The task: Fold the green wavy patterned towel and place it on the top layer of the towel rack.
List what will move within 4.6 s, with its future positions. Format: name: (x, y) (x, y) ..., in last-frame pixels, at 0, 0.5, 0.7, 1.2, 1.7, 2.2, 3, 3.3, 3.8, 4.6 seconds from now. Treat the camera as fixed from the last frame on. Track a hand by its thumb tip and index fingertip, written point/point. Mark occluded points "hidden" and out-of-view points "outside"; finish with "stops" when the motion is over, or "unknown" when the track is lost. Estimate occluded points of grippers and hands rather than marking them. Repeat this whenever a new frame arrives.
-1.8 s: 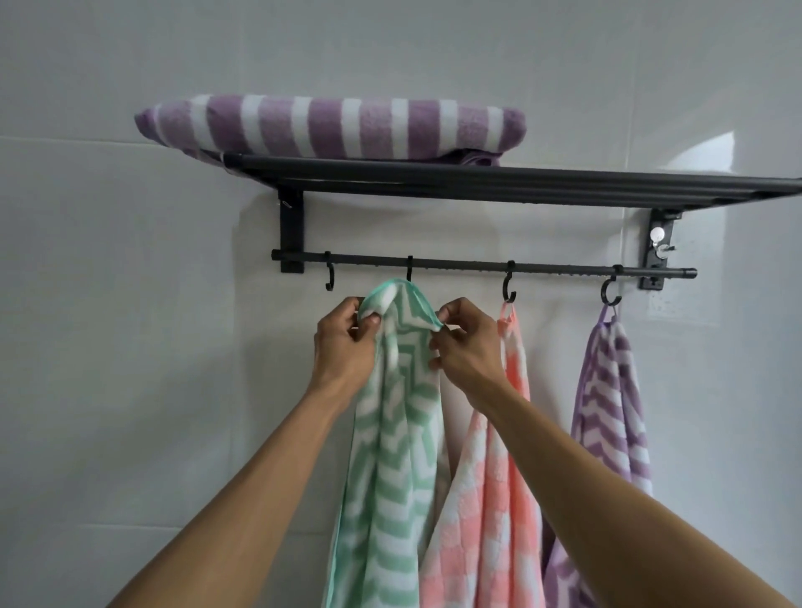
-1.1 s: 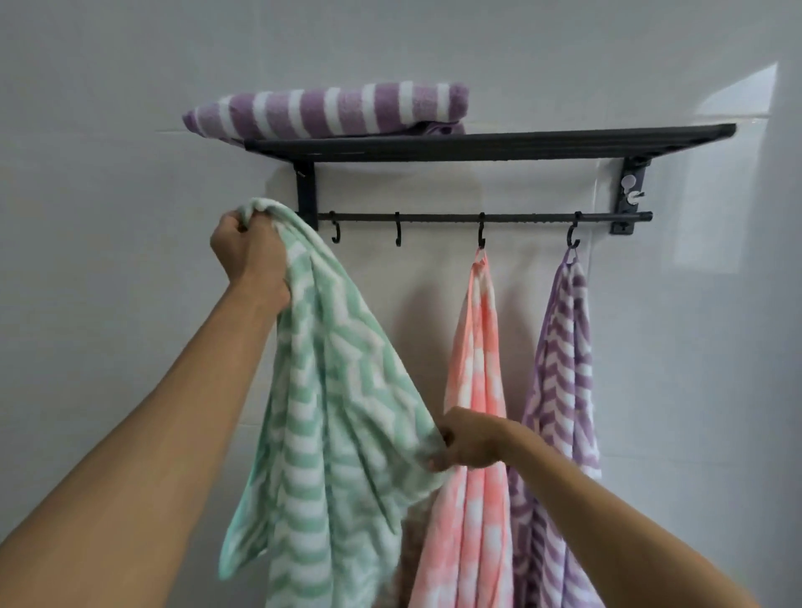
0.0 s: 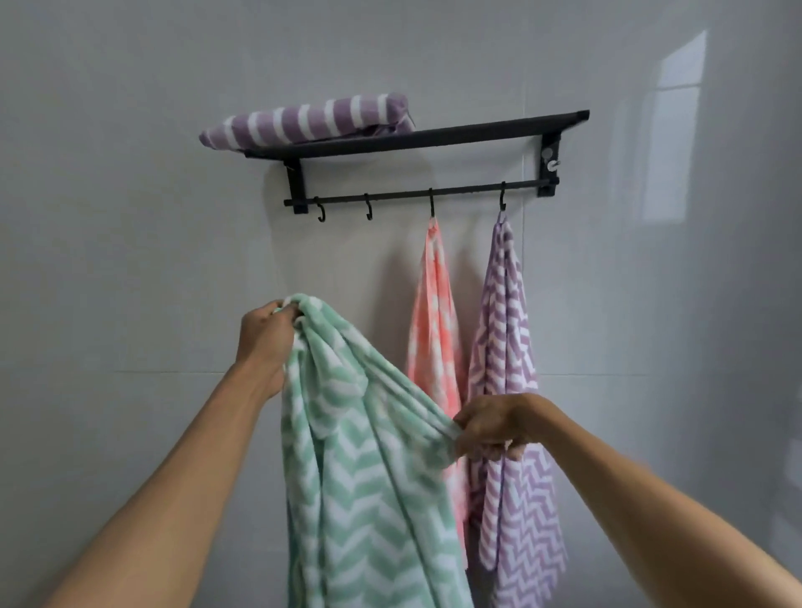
green and white wavy patterned towel: (366, 464) (373, 460) (348, 467) (382, 463) (479, 464) (402, 461) (442, 450) (427, 482) (461, 459) (454, 498)
left hand: (304, 316)/(312, 314) (319, 410)/(325, 423) (342, 390)/(332, 344) (374, 319)/(373, 335) (376, 346)/(384, 350) (428, 327)/(421, 332) (397, 355)/(390, 361) (428, 336)/(430, 344) (380, 373)/(376, 391) (443, 348)/(433, 362)
right hand: (458, 453)/(463, 456) (396, 310)/(387, 308) (358, 318)/(348, 325) (393, 328)/(411, 336) (475, 319)/(473, 326) (428, 301)/(419, 319) (501, 300)/(493, 302) (428, 364)/(424, 328) (493, 325)/(493, 306) (436, 380)/(431, 354)

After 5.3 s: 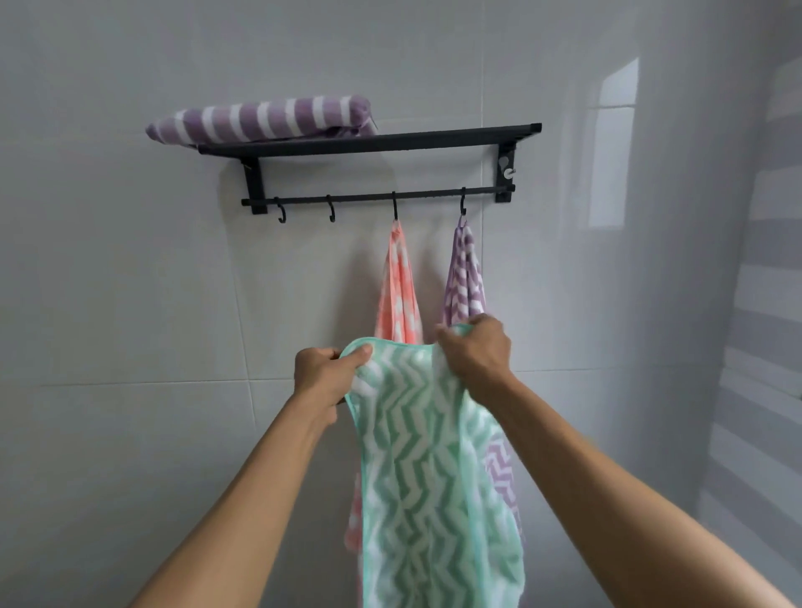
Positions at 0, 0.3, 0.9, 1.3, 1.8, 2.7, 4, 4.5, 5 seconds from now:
green and white wavy patterned towel: (426, 474) (426, 494) (406, 485) (416, 494) (355, 464) (357, 487) (398, 551) (382, 531) (372, 543)
left hand: (374, 350)/(363, 366) (389, 339)/(396, 348) (362, 342)/(379, 351) (379, 363)/(390, 354) (254, 326)/(271, 320) (224, 348)/(228, 352) (295, 478)/(296, 492) (261, 398)/(271, 411) (276, 448)/(277, 461)
right hand: (439, 327)/(456, 330) (395, 346)/(393, 350) (385, 343)/(391, 349) (372, 346)/(389, 353) (428, 469)/(458, 451) (451, 348)/(465, 344) (488, 456)/(500, 471) (474, 394)/(458, 410) (462, 430)/(459, 441)

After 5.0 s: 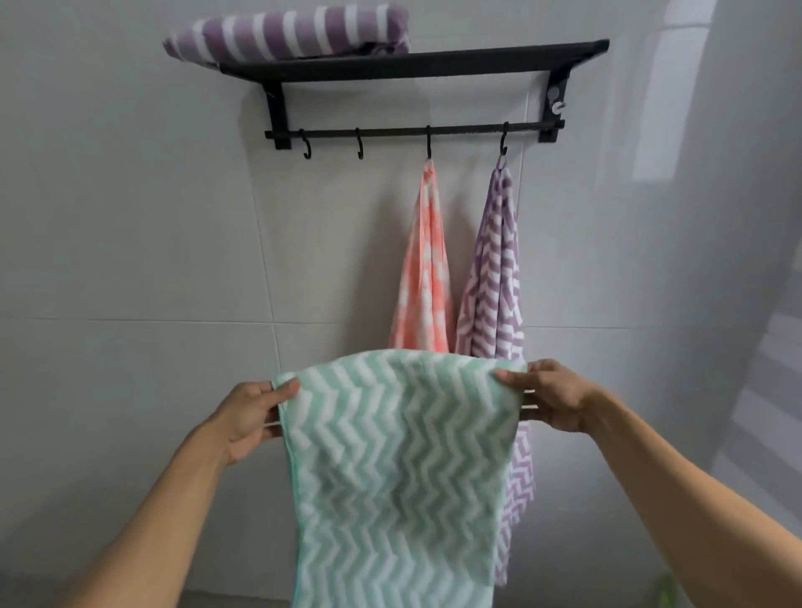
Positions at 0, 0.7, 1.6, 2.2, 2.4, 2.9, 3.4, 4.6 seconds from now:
green and white wavy patterned towel: (401, 476) (407, 477) (419, 481) (413, 452) (408, 449) (408, 474) (403, 447) (417, 504)
left hand: (308, 384)/(308, 396) (299, 374)/(303, 390) (299, 370)/(300, 376) (291, 317)/(272, 305) (293, 321)/(278, 301) (307, 355)/(293, 329) (288, 311)/(278, 303) (313, 391)/(303, 385)
right hand: (495, 378)/(489, 388) (497, 359)/(489, 369) (509, 366)/(508, 376) (505, 306)/(524, 301) (504, 304)/(518, 297) (507, 336)/(505, 318) (515, 298)/(515, 296) (509, 398)/(500, 406)

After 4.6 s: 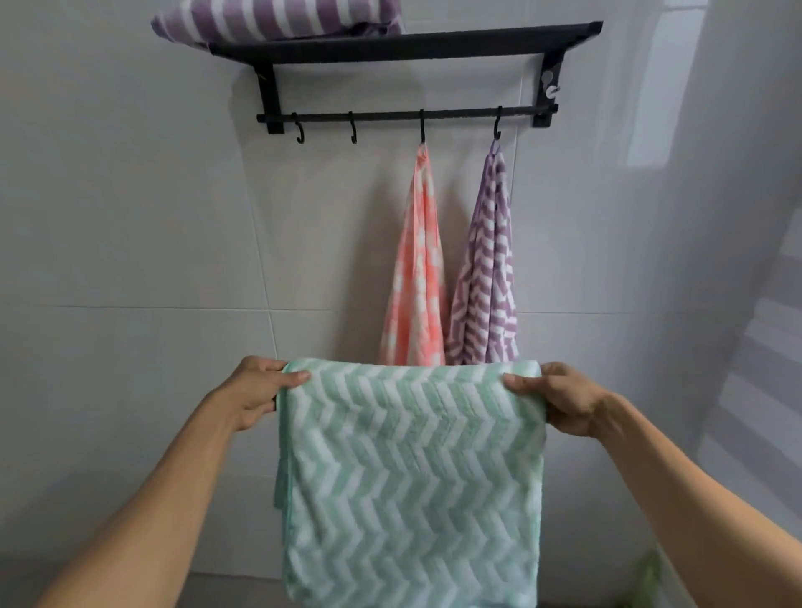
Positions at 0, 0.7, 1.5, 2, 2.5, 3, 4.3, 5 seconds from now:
green and white wavy patterned towel: (411, 483) (411, 423) (405, 437) (398, 379) (405, 470) (398, 368) (399, 383) (360, 491)
left hand: (309, 376)/(300, 370) (320, 341)/(294, 321) (309, 383)/(299, 354) (292, 301)/(285, 288) (315, 367)/(315, 389) (305, 339)/(296, 308) (281, 344)/(291, 363) (264, 435)/(268, 465)
right hand: (500, 380)/(492, 389) (507, 339)/(502, 346) (502, 386)/(501, 356) (511, 306)/(506, 296) (499, 396)/(479, 404) (503, 335)/(492, 319) (526, 353)/(506, 363) (442, 467)/(456, 474)

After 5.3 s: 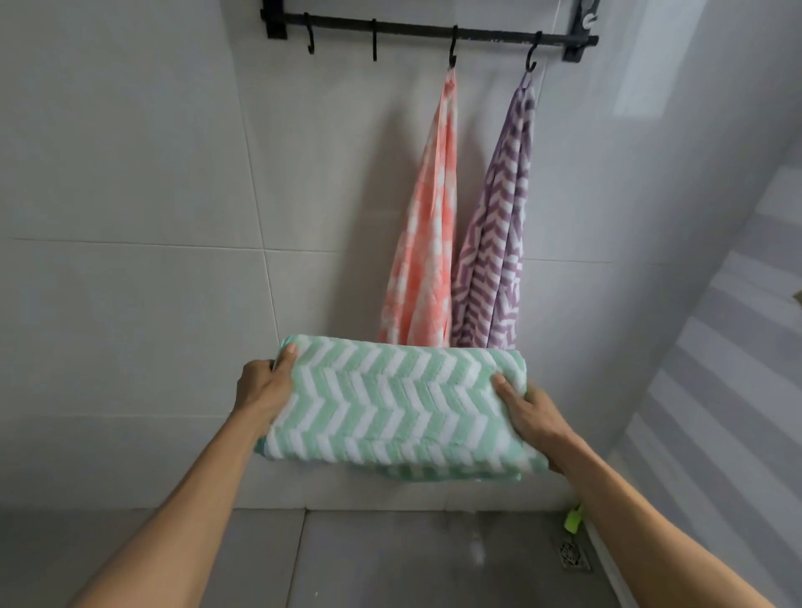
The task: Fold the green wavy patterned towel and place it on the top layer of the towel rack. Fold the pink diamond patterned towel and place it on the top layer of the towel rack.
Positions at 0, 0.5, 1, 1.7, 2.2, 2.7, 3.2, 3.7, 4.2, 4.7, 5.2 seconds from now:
green and white wavy patterned towel: (401, 405) (524, 386) (666, 224) outside outside outside outside outside outside stops
left hand: (294, 341)/(292, 385) (405, 317)/(386, 297) (564, 134)/(539, 99) outside outside outside outside outside outside (463, 63)/(458, 84) (445, 132)/(419, 132)
right hand: (495, 373)/(485, 391) (668, 365)/(694, 332) outside outside outside outside outside outside outside (524, 93)/(509, 90) (468, 134)/(470, 123)

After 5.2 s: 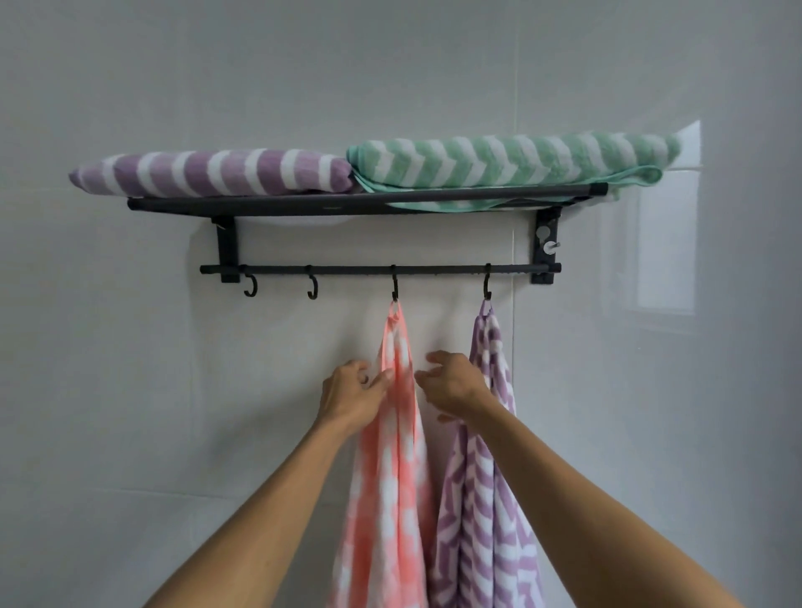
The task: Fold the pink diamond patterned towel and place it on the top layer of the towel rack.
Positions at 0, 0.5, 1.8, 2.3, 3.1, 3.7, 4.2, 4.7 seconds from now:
pink and white diamond patterned towel: (388, 476) (373, 443) outside outside hidden hidden hidden hidden
left hand: (393, 370)/(369, 365) (377, 335)/(380, 341) outside/(355, 585) outside outside outside outside outside
right hand: (422, 372)/(431, 355) (409, 323)/(406, 322) (316, 481)/(319, 485) outside outside (266, 553)/(227, 565) (331, 581)/outside outside

